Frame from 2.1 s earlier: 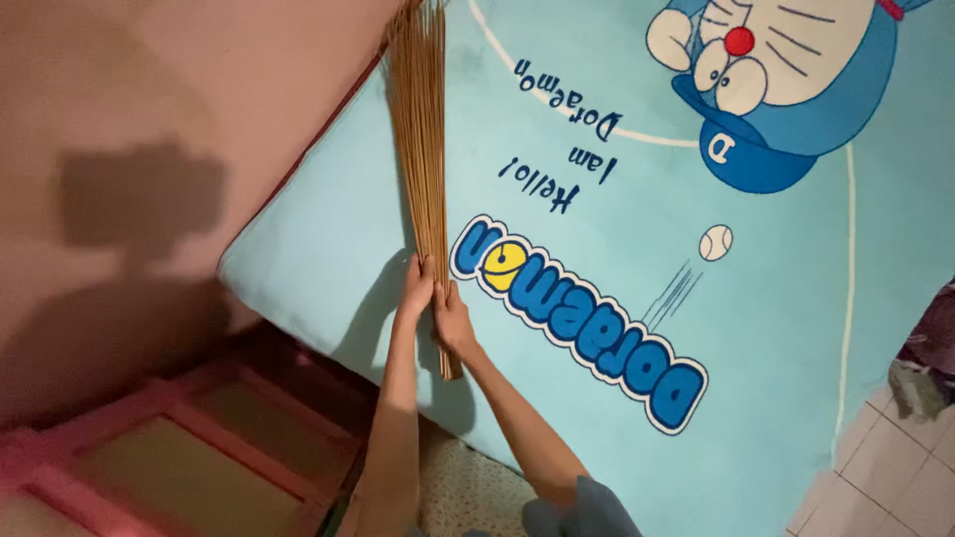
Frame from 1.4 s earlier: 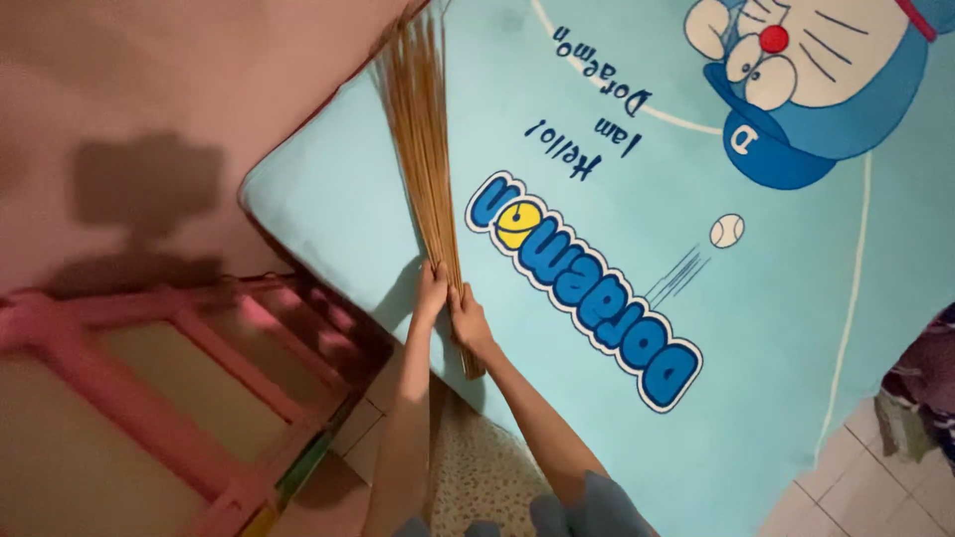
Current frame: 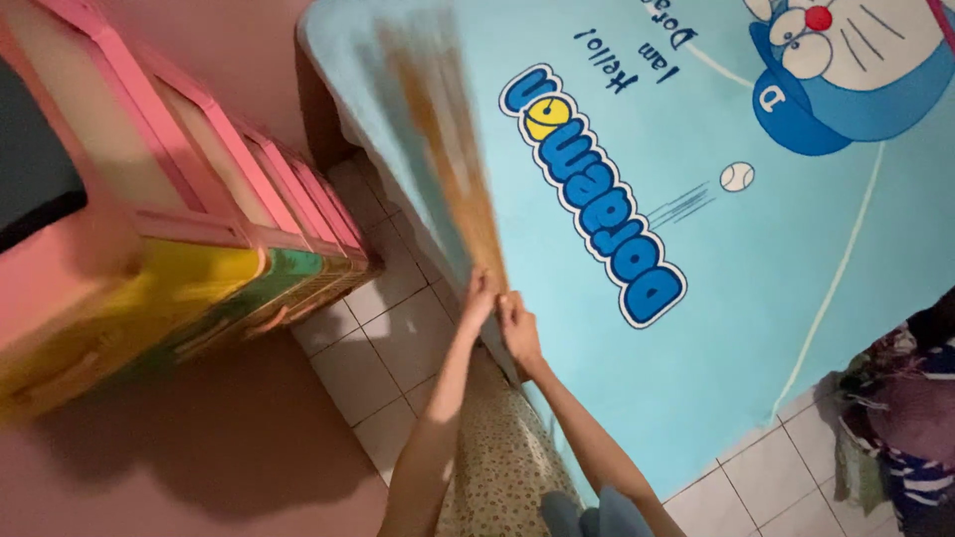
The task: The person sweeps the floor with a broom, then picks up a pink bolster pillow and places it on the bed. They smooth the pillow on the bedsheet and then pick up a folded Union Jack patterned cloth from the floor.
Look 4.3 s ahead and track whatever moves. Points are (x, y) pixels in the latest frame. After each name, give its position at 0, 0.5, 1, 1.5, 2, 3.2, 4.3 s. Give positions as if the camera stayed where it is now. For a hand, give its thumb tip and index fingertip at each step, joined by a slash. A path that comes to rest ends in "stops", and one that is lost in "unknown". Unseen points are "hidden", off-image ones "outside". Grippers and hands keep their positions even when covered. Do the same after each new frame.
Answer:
brown stick broom: (469, 201) (485, 250) (551, 280) (509, 375) (638, 357) (605, 458) (690, 399)
left hand: (497, 267)/(486, 264) (503, 303)/(490, 300) (555, 339)/(551, 331) (535, 428)/(518, 418) (644, 407)/(637, 399) (639, 497)/(623, 478) (719, 448)/(704, 433)
right hand: (501, 292)/(500, 306) (509, 334)/(519, 332) (570, 386)/(565, 386) (548, 461)/(555, 444) (673, 464)/(667, 468) outside (761, 491)/(750, 472)

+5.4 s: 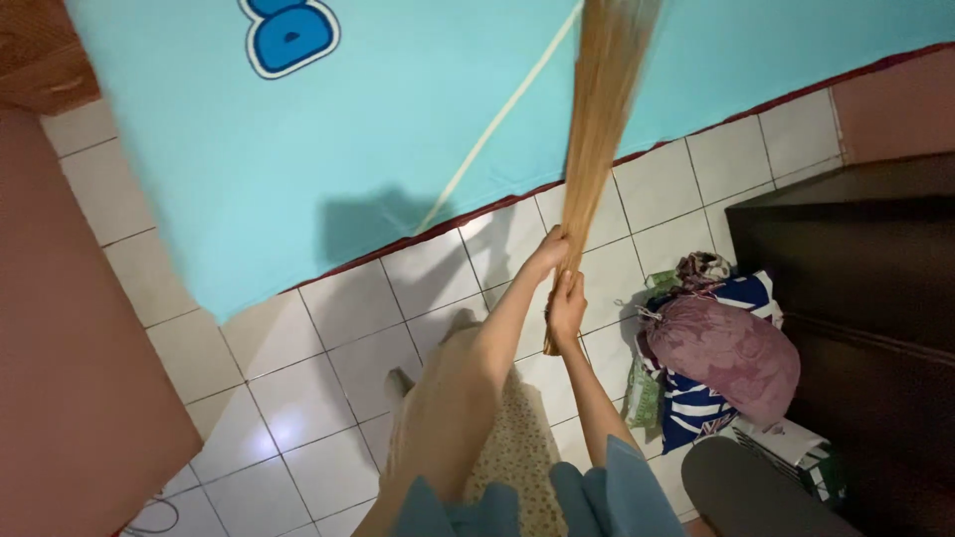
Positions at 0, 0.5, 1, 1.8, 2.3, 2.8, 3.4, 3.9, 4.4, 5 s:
brown stick broom: (591, 157) (485, 167) (428, 189) (270, 306) (443, 152) (574, 80) (706, 36) (822, 118) (834, 221) (804, 224)
left hand: (574, 237)/(575, 230) (506, 244)/(504, 231) (447, 262)/(447, 248) (335, 344)/(330, 332) (488, 236)/(479, 214) (643, 98)/(604, 80) (783, 52)/(766, 74) (867, 158)/(853, 150) (888, 220)/(875, 215) (862, 224)/(843, 218)
right hand: (569, 271)/(561, 282) (513, 283)/(521, 276) (464, 309)/(468, 307) (363, 372)/(376, 371) (500, 288)/(504, 291) (610, 266)/(628, 249) (674, 178)/(677, 171) (840, 143)/(825, 153) (868, 218)/(852, 244) (837, 224)/(825, 228)

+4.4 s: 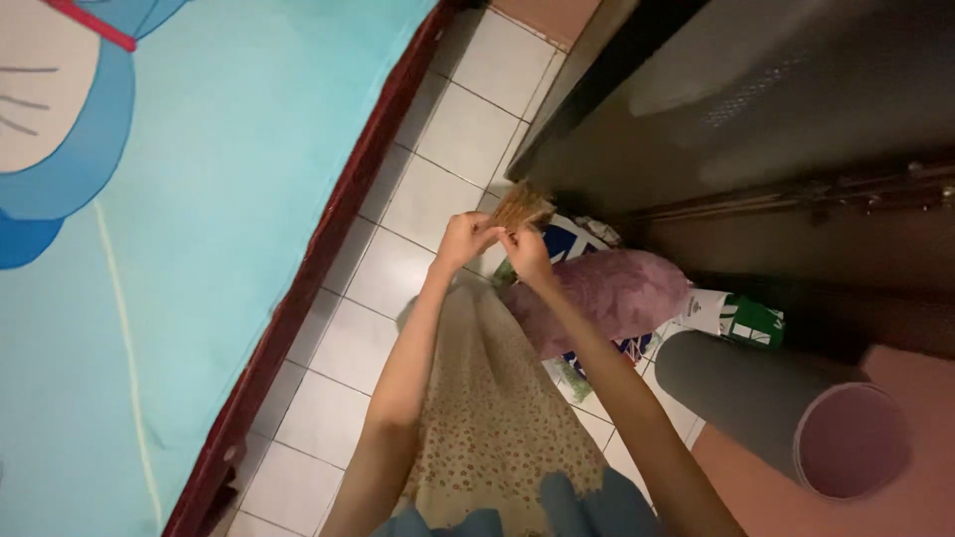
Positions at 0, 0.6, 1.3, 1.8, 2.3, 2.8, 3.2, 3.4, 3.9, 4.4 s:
brown stick broom: (510, 218) (530, 199) (536, 188) (550, 185) (553, 189) (540, 185) stops
pink floral bolster pillow: (604, 295) (604, 295) (604, 295) (604, 295) (604, 295) (604, 295) (604, 295) (604, 295) (604, 295) (582, 301)
left hand: (501, 231)/(489, 235) (538, 195)/(527, 196) (545, 184)/(536, 173) (559, 186)/(551, 174) (553, 214)/(547, 203) (552, 243)/(546, 233) (585, 282)/(571, 275) (589, 293)/(578, 288) (588, 311)/(575, 301) (562, 310)/(563, 303)
right hand: (500, 228)/(512, 252) (533, 199)/(533, 204) (544, 185)/(549, 206) (566, 195)/(577, 178) (572, 216)/(582, 207) (560, 232)/(561, 221) (597, 268)/(594, 259) (613, 286)/(609, 276) (607, 306)/(602, 297) (583, 302)/(582, 301)

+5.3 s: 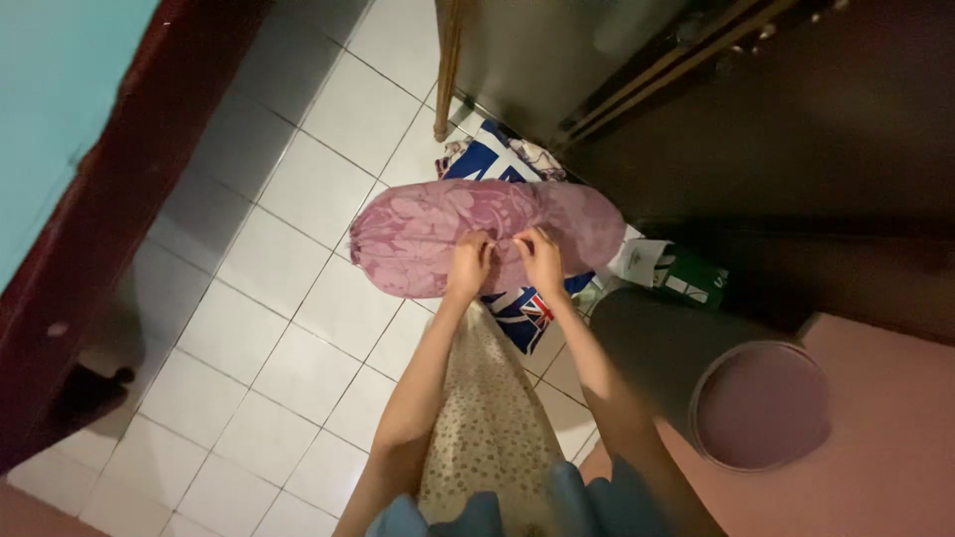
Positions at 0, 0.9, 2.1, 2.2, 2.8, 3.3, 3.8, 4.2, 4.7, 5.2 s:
pink floral bolster pillow: (486, 236) (297, 297) outside outside outside outside outside outside outside outside
left hand: (492, 243)/(493, 244) (308, 281)/(306, 283) outside outside outside outside outside outside outside outside
right hand: (512, 238)/(515, 236) (413, 244)/(401, 216) outside outside outside outside outside outside (22, 45)/(56, 51) (145, 64)/(136, 48)

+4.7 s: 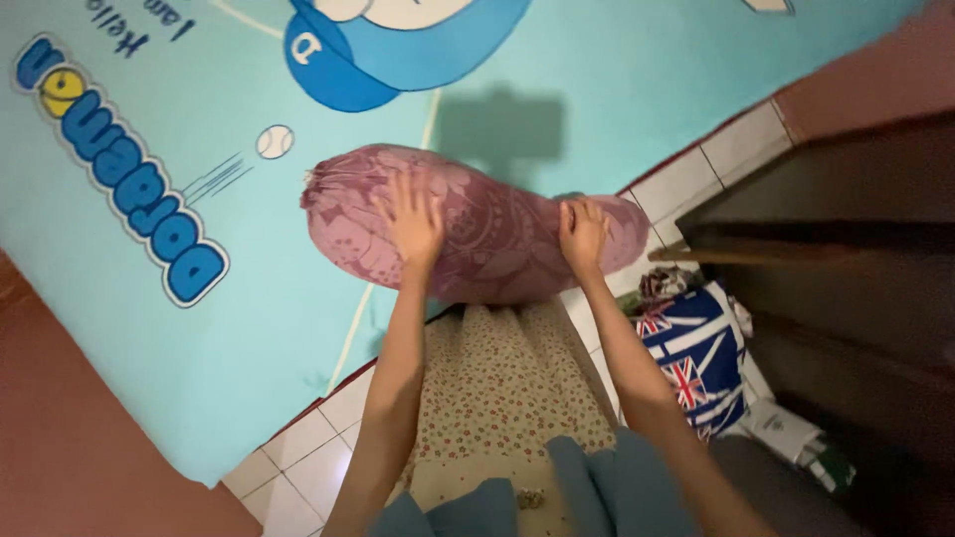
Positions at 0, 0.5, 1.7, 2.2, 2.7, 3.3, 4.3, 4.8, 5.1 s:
pink floral bolster pillow: (477, 231) (470, 233) (519, 109) (517, 105) (515, 110) (553, 81) (578, 91) stops
left hand: (439, 195)/(425, 182) (507, 207)/(511, 197) (475, 125)/(452, 103) (480, 130)/(456, 107) (601, 131)/(572, 94) (613, 89)/(610, 69) (472, 147)/(438, 163) (394, 181)/(385, 206) (394, 205)/(382, 212)
right hand: (560, 204)/(566, 207) (617, 236)/(614, 221) (564, 86)/(562, 59) (571, 109)/(568, 73) (684, 26)/outside outside (576, 129)/(565, 111) (506, 159)/(507, 147) (521, 147)/(523, 142)

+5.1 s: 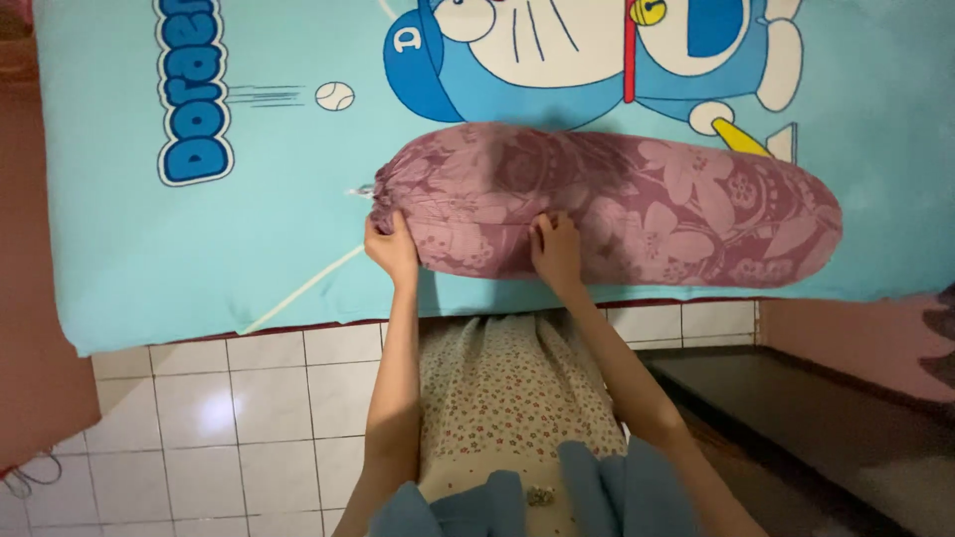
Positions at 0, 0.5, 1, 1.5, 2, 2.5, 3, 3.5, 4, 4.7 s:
pink floral bolster pillow: (604, 209) (605, 213) (609, 222) (601, 213) (603, 211) (610, 207) (599, 216) (602, 216) (627, 211) (607, 218)
left hand: (397, 212)/(383, 210) (513, 199)/(501, 167) (507, 188)/(498, 166) (502, 203)/(503, 171) (471, 204)/(462, 178) (466, 181)/(437, 157) (582, 179)/(575, 161) (668, 198)/(676, 169) (737, 192)/(742, 163) (712, 239)/(725, 208)
right hand: (530, 228)/(534, 225) (550, 218)/(557, 203) (517, 188)/(516, 160) (520, 198)/(523, 169) (537, 217)/(551, 191) (624, 221)/(650, 199) (635, 186)/(642, 161) (696, 198)/(707, 174) (753, 187)/(769, 163) (725, 241)/(738, 216)

